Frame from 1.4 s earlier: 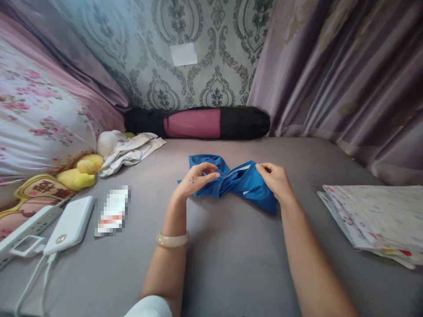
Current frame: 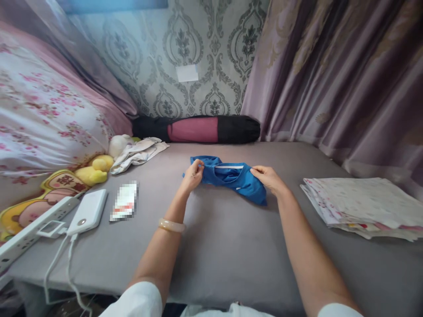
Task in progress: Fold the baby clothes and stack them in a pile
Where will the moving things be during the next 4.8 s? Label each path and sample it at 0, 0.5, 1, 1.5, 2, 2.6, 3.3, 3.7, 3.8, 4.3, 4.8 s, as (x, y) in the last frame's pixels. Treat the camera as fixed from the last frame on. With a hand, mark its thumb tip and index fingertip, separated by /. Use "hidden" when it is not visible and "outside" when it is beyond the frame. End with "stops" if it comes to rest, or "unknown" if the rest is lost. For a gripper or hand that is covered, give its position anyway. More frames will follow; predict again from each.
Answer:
blue Pepsi baby T-shirt: (226, 178) (228, 179) (230, 165) (232, 151) (233, 148) (236, 134) (242, 134) (240, 140) (239, 139) (238, 137) (236, 156)
right hand: (249, 170)/(248, 172) (257, 170)/(253, 169) (272, 149)/(268, 150) (289, 99)/(284, 104) (297, 77)/(294, 81) (292, 73)/(290, 81) (300, 64)/(296, 70) (301, 67)/(295, 72) (303, 66)/(295, 74) (311, 66)/(300, 68) (343, 78)/(333, 77)

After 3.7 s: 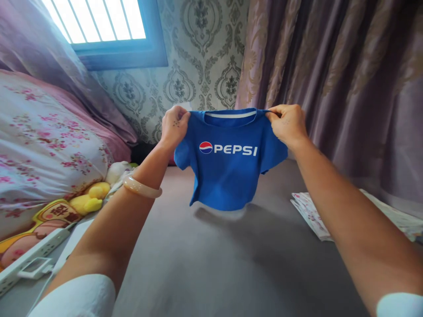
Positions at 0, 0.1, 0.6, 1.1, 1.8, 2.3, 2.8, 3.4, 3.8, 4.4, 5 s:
blue Pepsi baby T-shirt: (227, 162) (227, 162) (225, 160) (221, 175) (223, 227) (222, 228) (219, 221) (220, 225) (220, 225) (219, 222) (219, 221)
left hand: (190, 113)/(191, 112) (190, 112)/(190, 111) (185, 111)/(184, 111) (158, 119)/(158, 118) (184, 161)/(183, 162) (194, 174)/(193, 176) (195, 173)/(194, 174) (202, 178)/(200, 180) (203, 177)/(201, 178) (187, 180)/(183, 184) (183, 184)/(178, 186)
right hand: (264, 109)/(262, 112) (265, 109)/(262, 113) (268, 111)/(263, 110) (283, 122)/(282, 118) (253, 158)/(253, 159) (241, 174)/(242, 175) (235, 174)/(236, 175) (228, 177)/(229, 179) (229, 176)/(229, 178) unknown

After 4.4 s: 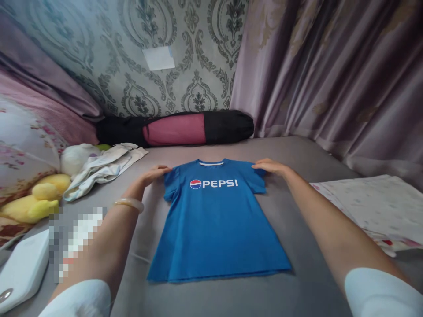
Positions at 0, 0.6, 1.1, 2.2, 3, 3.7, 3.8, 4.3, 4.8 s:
left hand: (174, 168)/(171, 173) (169, 174)/(164, 176) (165, 172)/(164, 173) (168, 246)/(159, 248) (173, 235)/(164, 230) (171, 241)/(165, 228) (192, 236)/(193, 223) (244, 246)/(233, 220) (244, 245)/(232, 220)

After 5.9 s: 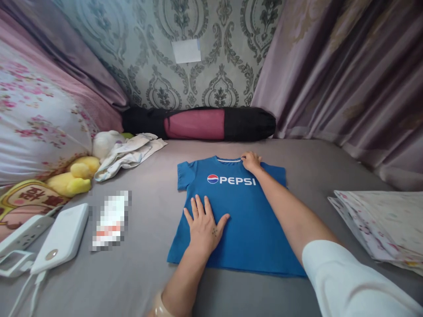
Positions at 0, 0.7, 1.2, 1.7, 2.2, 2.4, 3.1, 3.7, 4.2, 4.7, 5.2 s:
left hand: (226, 214)/(205, 197) (222, 210)/(200, 195) (219, 209)/(199, 194) (222, 215)/(207, 199) (216, 229)/(209, 209) (202, 224)/(197, 206) (215, 198)/(209, 188) (261, 176)/(256, 168) (260, 169)/(257, 165) (289, 183)/(278, 181) (281, 182)/(279, 180)
right hand: (243, 158)/(240, 158) (213, 157)/(210, 158) (215, 164)/(216, 157) (233, 208)/(234, 192) (256, 236)/(253, 213) (262, 234)/(260, 212) (273, 234)/(275, 213) (276, 235)/(276, 215) (281, 235)/(278, 217) (293, 223)/(283, 221) (284, 234)/(280, 224)

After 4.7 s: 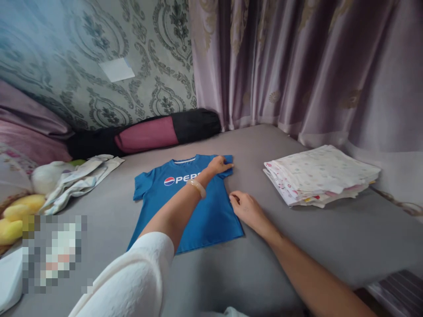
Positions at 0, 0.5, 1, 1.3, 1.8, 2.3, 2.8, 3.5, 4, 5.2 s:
left hand: (233, 165)/(227, 167) (229, 167)/(228, 165) (220, 158)/(218, 159) (208, 157)/(208, 158) (197, 164)/(196, 163) (195, 168)/(196, 164) (201, 173)/(196, 161) (200, 174)/(197, 161) (198, 175)/(197, 161) (196, 174)/(196, 162)
right hand: (232, 197)/(228, 198) (224, 208)/(225, 201) (223, 214)/(223, 201) (225, 218)/(219, 201) (223, 222)/(214, 203) (220, 230)/(207, 212) (214, 208)/(209, 203) (206, 188)/(208, 176) (206, 170)/(206, 163) (201, 167)/(203, 160)

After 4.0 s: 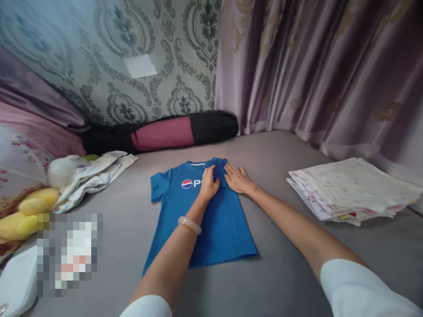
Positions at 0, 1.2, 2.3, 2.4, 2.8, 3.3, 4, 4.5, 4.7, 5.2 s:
left hand: (217, 179)/(217, 165) (214, 179)/(215, 166) (211, 180)/(216, 176) (210, 180)/(215, 175) (206, 178)/(209, 172) (204, 204)/(201, 192) (190, 234)/(177, 219) stops
right hand: (226, 175)/(224, 167) (220, 172)/(220, 164) (227, 168)/(224, 161) (228, 166)/(225, 160) (211, 169)/(217, 162) (212, 169)/(217, 162) (207, 171)/(214, 164) (208, 166)/(214, 159) (210, 167)/(214, 161) (211, 181)/(216, 171)

